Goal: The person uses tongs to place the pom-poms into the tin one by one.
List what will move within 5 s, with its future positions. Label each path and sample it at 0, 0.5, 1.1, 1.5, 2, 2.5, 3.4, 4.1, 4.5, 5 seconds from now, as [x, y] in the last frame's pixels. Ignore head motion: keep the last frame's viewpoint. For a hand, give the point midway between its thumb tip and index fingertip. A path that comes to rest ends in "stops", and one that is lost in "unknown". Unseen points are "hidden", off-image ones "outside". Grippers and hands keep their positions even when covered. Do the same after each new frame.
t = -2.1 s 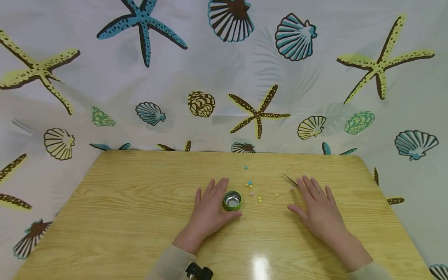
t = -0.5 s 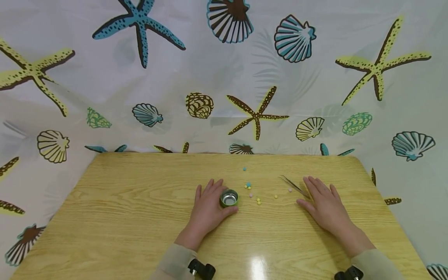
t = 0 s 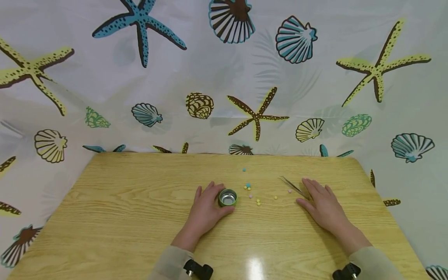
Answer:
metal tweezer tongs: [295, 187] [295, 187] [295, 187] [295, 185] [298, 182] [298, 181] [308, 185] [307, 191] stops
right hand: [281, 184] [281, 183] [279, 180] [279, 180] [280, 178] [279, 177] [289, 181] [290, 187] stops

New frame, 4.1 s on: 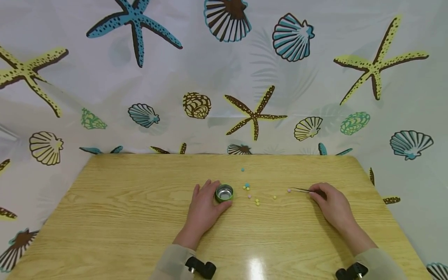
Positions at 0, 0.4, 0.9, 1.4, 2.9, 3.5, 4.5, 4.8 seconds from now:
metal tweezer tongs: [306, 191] [306, 191] [307, 192] [306, 190] [268, 183] [254, 184] [246, 190] [246, 190]
pink pom-pom: [289, 191] [289, 191] [288, 190] [288, 187] [251, 182] [238, 184] [229, 192] [227, 194]
right hand: [289, 186] [289, 187] [288, 188] [288, 185] [254, 180] [242, 181] [234, 187] [234, 187]

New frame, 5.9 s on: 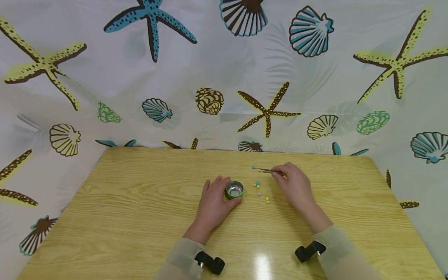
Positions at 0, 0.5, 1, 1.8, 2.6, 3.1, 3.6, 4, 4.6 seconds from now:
metal tweezer tongs: [271, 171] [271, 167] [269, 166] [269, 167] [268, 167] [263, 174] [257, 184] [254, 186] [266, 179]
small blue pom-pom: [253, 166] [253, 166] [253, 166] [253, 167] [252, 167] [246, 174] [240, 184] [236, 190] hidden
right hand: [256, 169] [256, 165] [254, 163] [253, 164] [254, 164] [250, 170] [244, 179] [242, 181] [251, 176]

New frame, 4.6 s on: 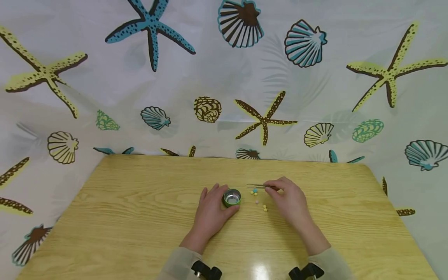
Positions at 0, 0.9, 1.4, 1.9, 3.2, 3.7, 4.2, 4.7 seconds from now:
metal tweezer tongs: [264, 186] [274, 187] [274, 187] [275, 189] [278, 189] [279, 188] [281, 189] [283, 189]
larger blue pom-pom: [255, 190] [255, 190] [256, 190] [258, 189] [261, 189] [263, 189] stops
right hand: [249, 182] [257, 183] [258, 184] [258, 185] [260, 184] [262, 185] stops

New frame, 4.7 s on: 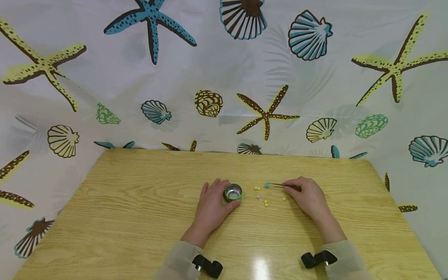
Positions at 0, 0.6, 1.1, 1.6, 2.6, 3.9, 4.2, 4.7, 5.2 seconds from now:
metal tweezer tongs: [284, 185] [283, 182] [277, 179] [267, 182] [256, 190] [284, 184] [293, 187] [305, 193] [305, 197]
larger blue pom-pom: [266, 185] [266, 182] [259, 178] [249, 182] [239, 190] hidden hidden hidden hidden
right hand: [266, 181] [266, 178] [260, 176] [251, 179] [242, 186] [266, 179] [274, 182] [284, 187] [284, 190]

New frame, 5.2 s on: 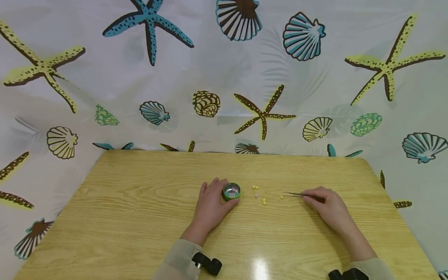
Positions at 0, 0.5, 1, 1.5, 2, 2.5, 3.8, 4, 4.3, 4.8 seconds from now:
metal tweezer tongs: [302, 195] [302, 196] [302, 197] [302, 196] [296, 192] [281, 187] [256, 188] [256, 188] [256, 188] [264, 183]
yellow pom-pom: [281, 197] [281, 197] [281, 197] [282, 196] [276, 191] [261, 187] [238, 189] [238, 189] hidden hidden
right hand: [282, 189] [282, 191] [281, 192] [282, 191] [277, 186] [264, 182] [242, 184] [242, 184] [242, 184] [248, 179]

